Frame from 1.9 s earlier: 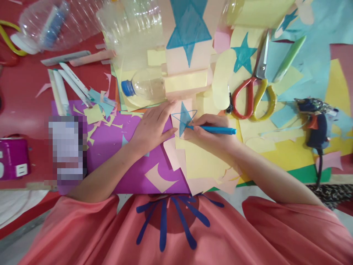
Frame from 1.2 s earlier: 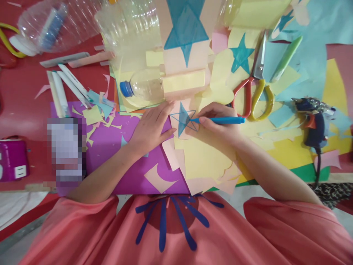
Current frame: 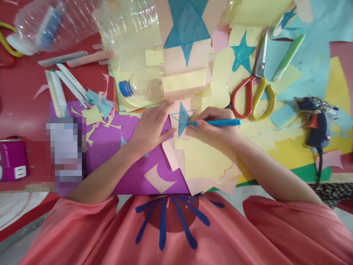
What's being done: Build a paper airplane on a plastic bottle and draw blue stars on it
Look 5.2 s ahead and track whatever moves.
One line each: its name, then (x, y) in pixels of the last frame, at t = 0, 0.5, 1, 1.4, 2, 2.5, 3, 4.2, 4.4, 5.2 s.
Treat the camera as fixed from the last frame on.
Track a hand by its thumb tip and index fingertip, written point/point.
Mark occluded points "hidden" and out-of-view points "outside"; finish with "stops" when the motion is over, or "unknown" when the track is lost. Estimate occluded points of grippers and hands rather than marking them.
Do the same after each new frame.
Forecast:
blue marker pen: (216, 123) (216, 122) (217, 121) (223, 121) (219, 122) (219, 120) (219, 122) (221, 121) (225, 119) (222, 121)
right hand: (193, 122)/(198, 128) (195, 120)/(200, 127) (196, 119)/(200, 125) (199, 119)/(204, 126) (198, 120)/(205, 128) (199, 118)/(201, 125) (200, 122)/(206, 128) (200, 121)/(206, 128) (203, 118)/(203, 125) (195, 119)/(204, 128)

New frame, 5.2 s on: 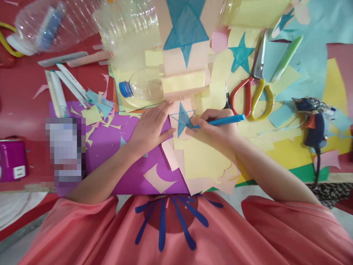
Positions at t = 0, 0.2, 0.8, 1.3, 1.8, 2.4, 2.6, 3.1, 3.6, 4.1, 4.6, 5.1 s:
blue marker pen: (221, 121) (221, 121) (221, 121) (221, 120) (222, 121) (220, 116) (217, 115) (220, 122) (216, 123) (220, 118) (216, 122) (215, 124)
right hand: (194, 119)/(203, 129) (195, 120)/(205, 130) (195, 120)/(205, 130) (195, 120)/(205, 130) (195, 121)/(205, 129) (198, 115)/(198, 116) (200, 113)/(195, 113) (199, 119)/(200, 120) (196, 121)/(198, 123) (202, 115)/(203, 119) (198, 119)/(198, 121) (194, 122)/(197, 126)

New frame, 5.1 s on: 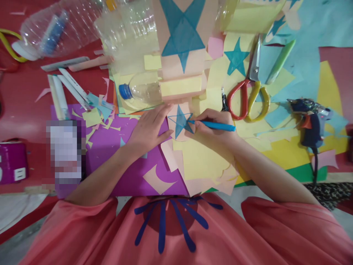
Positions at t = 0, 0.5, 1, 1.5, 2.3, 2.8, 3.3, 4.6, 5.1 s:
right hand: (193, 124)/(195, 127) (198, 115)/(200, 120) (193, 123)/(194, 126) (194, 120)/(195, 122) (192, 123)/(193, 124) (195, 117)/(196, 120) (191, 123)/(191, 122) (190, 122)/(190, 119) (194, 121)/(194, 122)

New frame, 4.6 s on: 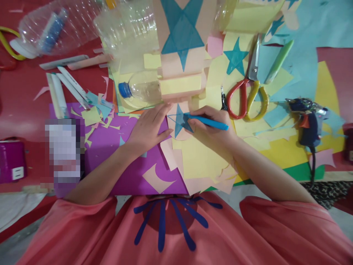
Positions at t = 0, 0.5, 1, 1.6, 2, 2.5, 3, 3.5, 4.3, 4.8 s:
blue marker pen: (207, 121) (215, 122) (204, 120) (192, 119) (192, 120) (193, 120) (194, 119) (194, 119) (197, 119) (198, 119)
right hand: (189, 121)/(189, 119) (193, 120)/(193, 121) (186, 120)/(185, 117) (178, 121)/(177, 121) (179, 121)/(177, 122) (180, 121)/(177, 122) (180, 121)/(178, 121) (181, 120)/(179, 122) (182, 119)/(181, 122) (184, 120)/(184, 123)

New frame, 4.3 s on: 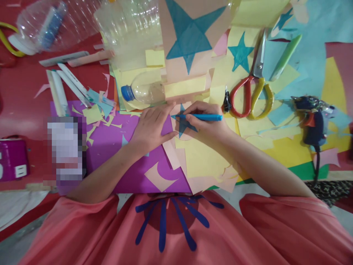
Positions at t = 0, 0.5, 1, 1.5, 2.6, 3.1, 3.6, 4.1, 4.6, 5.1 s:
blue marker pen: (200, 117) (201, 117) (202, 117) (203, 117) (205, 117) (205, 117) (256, 112) (249, 82) (237, 93) (207, 117)
plastic bottle airplane with star-decorated paper wings: (180, 87) (180, 87) (180, 87) (180, 87) (180, 87) (180, 87) (180, 87) (177, 80) (176, 75) (155, 91)
left hand: (175, 130)/(174, 105) (175, 130)/(175, 106) (175, 130)/(174, 106) (175, 131)/(174, 106) (174, 130)/(175, 105) (174, 130)/(174, 105) (175, 130)/(173, 105) (166, 120)/(165, 96) (171, 134)/(180, 118) (177, 137)/(166, 105)
right hand: (185, 117)/(184, 120) (187, 118)/(186, 121) (187, 118)/(188, 121) (188, 116)/(188, 119) (189, 120)/(191, 123) (189, 118)/(192, 121) (252, 113)/(222, 98) (222, 87)/(233, 72) (217, 92)/(224, 88) (189, 125)/(200, 123)

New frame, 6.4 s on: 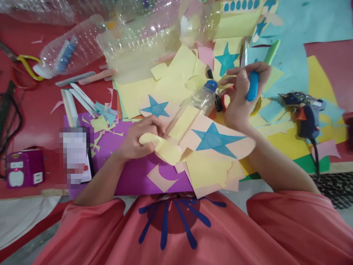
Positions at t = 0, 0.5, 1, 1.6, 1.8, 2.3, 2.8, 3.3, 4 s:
blue marker pen: (253, 86) (216, 95) (237, 77) (249, 88) (249, 75) (202, 102) (202, 102) (200, 105) (198, 108)
plastic bottle airplane with star-decorated paper wings: (184, 124) (167, 106) (182, 81) (181, 105) stops
left hand: (164, 140)/(153, 143) (127, 104)/(124, 107) (149, 120)/(132, 89) (156, 118)/(153, 106) (158, 119)/(154, 107) (161, 121)/(156, 107) stops
right hand: (240, 73)/(248, 74) (195, 115)/(197, 93) (205, 97)/(209, 80) (237, 89)/(224, 82) (236, 64)/(216, 65) (169, 103)/(176, 104) (170, 107)/(178, 108) (173, 107)/(178, 110) (172, 113)/(175, 114)

